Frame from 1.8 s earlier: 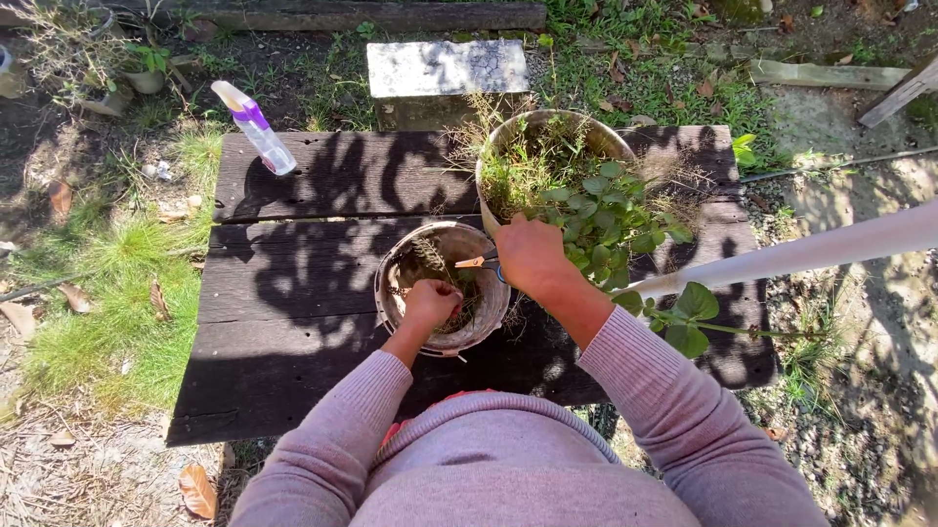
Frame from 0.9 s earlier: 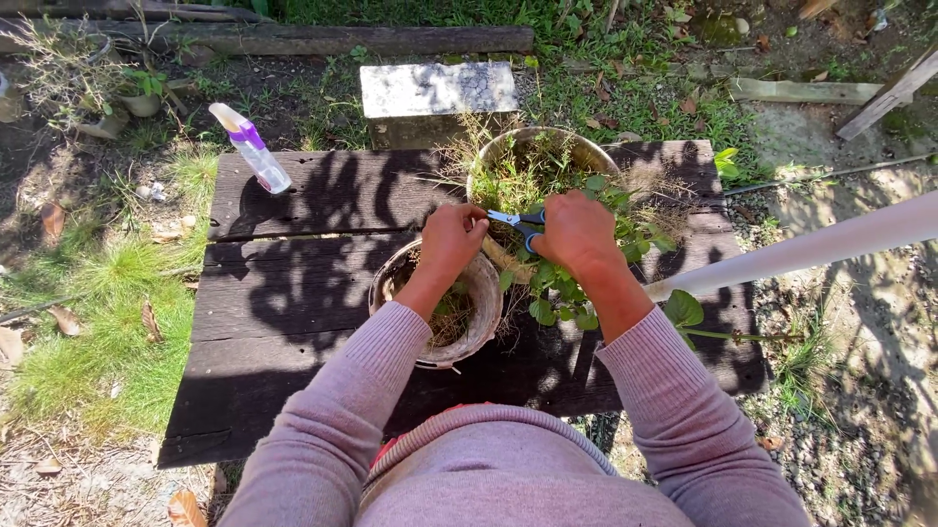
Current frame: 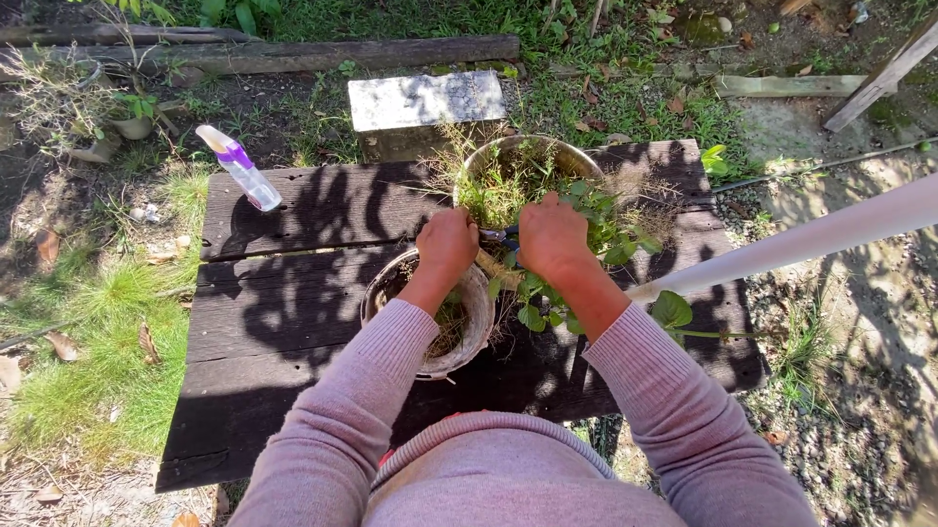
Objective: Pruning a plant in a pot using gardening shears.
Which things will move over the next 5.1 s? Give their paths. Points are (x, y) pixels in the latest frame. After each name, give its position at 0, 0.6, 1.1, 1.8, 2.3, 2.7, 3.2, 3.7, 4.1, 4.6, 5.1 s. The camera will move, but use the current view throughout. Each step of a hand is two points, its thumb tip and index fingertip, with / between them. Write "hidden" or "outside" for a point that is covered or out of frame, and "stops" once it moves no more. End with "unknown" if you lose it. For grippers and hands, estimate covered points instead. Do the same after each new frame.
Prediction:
blue-handled gardening shears: (504, 236) (501, 237) (502, 238) (507, 236) (505, 237) (505, 236) (509, 235) (508, 238) (489, 236) (453, 292) (455, 291)
left hand: (472, 224)/(466, 228) (479, 234)/(463, 232) (475, 227)/(467, 225) (465, 225)/(468, 227) (467, 230)/(466, 232) (467, 228)/(469, 227) (465, 229)/(467, 225) (464, 227)/(469, 221) (441, 233)/(439, 236) (427, 309)/(433, 304) (434, 298)/(426, 293)
right hand: (523, 256)/(537, 225) (522, 252)/(531, 226) (526, 241)/(532, 223) (531, 241)/(540, 223) (530, 244)/(533, 228) (529, 238)/(531, 228) (536, 245)/(543, 230) (531, 239)/(532, 230) (508, 254)/(522, 232) (468, 281)/(472, 271) (476, 292)/(477, 273)

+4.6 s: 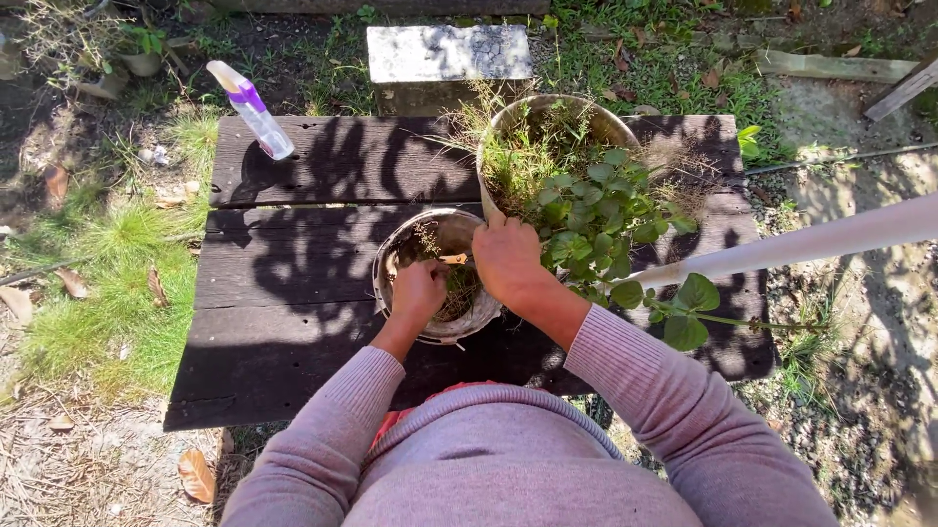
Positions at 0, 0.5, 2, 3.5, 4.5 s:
blue-handled gardening shears: (469, 259) (472, 257) (526, 210) (531, 215) (534, 214)
left hand: (440, 274)/(445, 270) (449, 263)/(440, 258) (498, 204)/(494, 198) (499, 205)/(493, 200) (503, 198)/(494, 199)
right hand: (486, 249)/(490, 239) (494, 260)/(496, 241) (551, 210)/(552, 200) (560, 214)/(561, 207) (559, 217)/(563, 205)

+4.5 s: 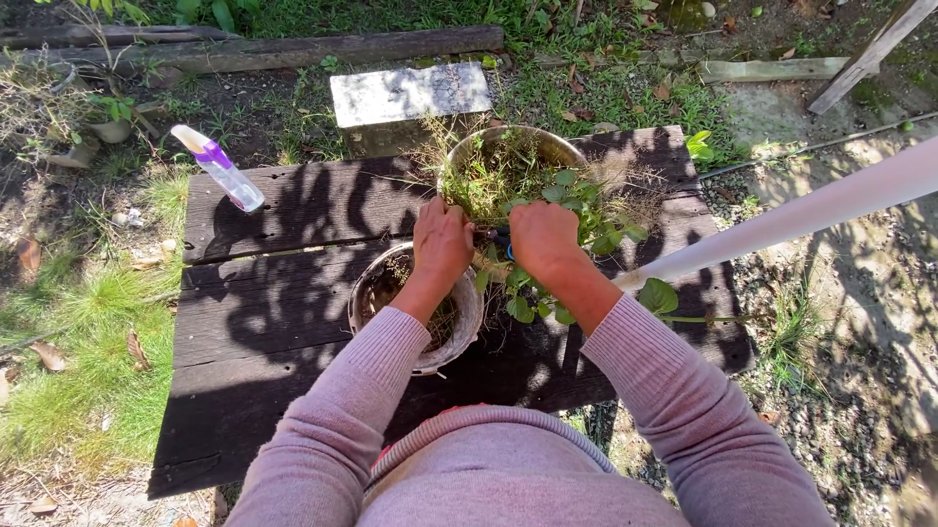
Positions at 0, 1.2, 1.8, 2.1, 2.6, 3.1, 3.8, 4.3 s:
blue-handled gardening shears: (500, 236) (461, 269) (508, 225) (512, 225) (512, 228) (504, 231) stops
left hand: (469, 223)/(460, 225) (429, 293)/(422, 295) (459, 223)/(459, 222) (454, 223)/(455, 221) (457, 221)/(459, 220) (463, 219)/(467, 208) (458, 223)/(455, 220) (459, 216)/(459, 214)
right hand: (524, 236)/(527, 223) (484, 256)/(482, 253) (525, 240)/(542, 222) (527, 242)/(546, 221) (534, 241)/(546, 217) (525, 236)/(531, 215) (521, 246)/(533, 216) (519, 231)/(522, 214)

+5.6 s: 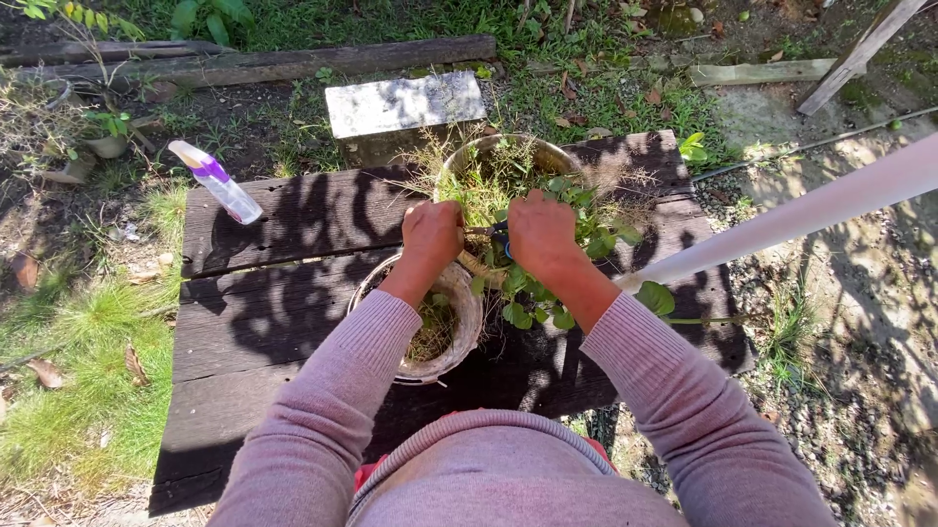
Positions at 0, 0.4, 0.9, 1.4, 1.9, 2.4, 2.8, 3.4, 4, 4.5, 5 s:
blue-handled gardening shears: (497, 233) (496, 234) (498, 235) (495, 235) (496, 237) (491, 241) (486, 237) (431, 311) (421, 279) (499, 230) (502, 234)
left hand: (454, 229)/(458, 225) (454, 225)/(457, 225) (454, 230)/(453, 222) (454, 230)/(453, 225) (450, 227)/(453, 221) (456, 225)/(459, 225) (442, 229)/(438, 225) (410, 325)/(415, 318) (418, 286)/(410, 278) (457, 227)/(453, 224) (466, 215)/(452, 211)
right hand: (524, 235)/(526, 219) (524, 235)/(525, 223) (523, 233)/(522, 227) (519, 236)/(516, 225) (518, 235)/(513, 222) (513, 236)/(514, 226) (509, 246)/(515, 228) (450, 312)/(452, 310) (439, 299)/(452, 281) (513, 245)/(530, 229) (516, 252)/(531, 230)

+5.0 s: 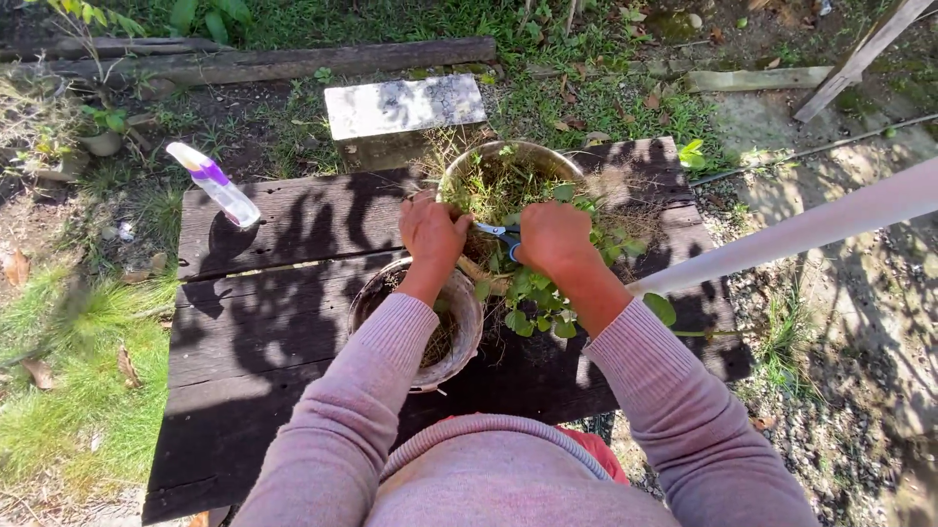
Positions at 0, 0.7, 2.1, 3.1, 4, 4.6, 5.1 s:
blue-handled gardening shears: (507, 236) (491, 233) (493, 232) (502, 237) (465, 263) (439, 298) (495, 228)
left hand: (470, 216)/(456, 211) (461, 220)/(455, 217) (459, 226)/(451, 227) (462, 226)/(453, 227) (418, 270)/(411, 275) (424, 324)/(417, 321) (457, 231)/(457, 227)
right hand: (520, 253)/(536, 232) (511, 235)/(515, 221) (517, 240)/(520, 222) (525, 248)/(530, 227) (489, 276)/(493, 254) (461, 296)/(461, 282) (512, 244)/(526, 225)

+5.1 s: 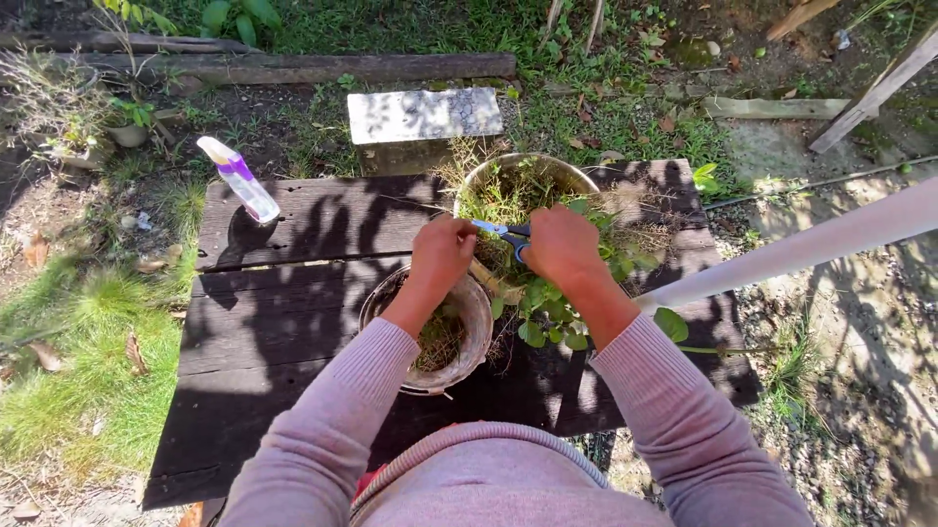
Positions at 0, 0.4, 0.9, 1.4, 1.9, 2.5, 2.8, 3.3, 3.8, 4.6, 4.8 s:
blue-handled gardening shears: (510, 236) (512, 241) (496, 240) (502, 238) (506, 242) (427, 287) (432, 323) (427, 308) (496, 237) (511, 239) (525, 252)
left hand: (472, 237)/(472, 233) (465, 227)/(465, 228) (471, 221)/(469, 221) (464, 225)/(470, 220) (469, 224)/(466, 219) (426, 296)/(422, 296) (424, 344)/(427, 342) (419, 313)/(418, 309) (484, 266)/(479, 251) (479, 233)/(478, 228) (480, 228)/(480, 225)
right hand: (526, 252)/(540, 234) (531, 246)/(542, 227) (519, 243)/(524, 226) (521, 239)/(524, 232) (528, 247)/(530, 239) (439, 305)/(458, 299) (440, 341)/(456, 339) (433, 324)/(451, 325) (504, 261)/(524, 253) (518, 260)/(535, 252) (531, 277)/(553, 265)

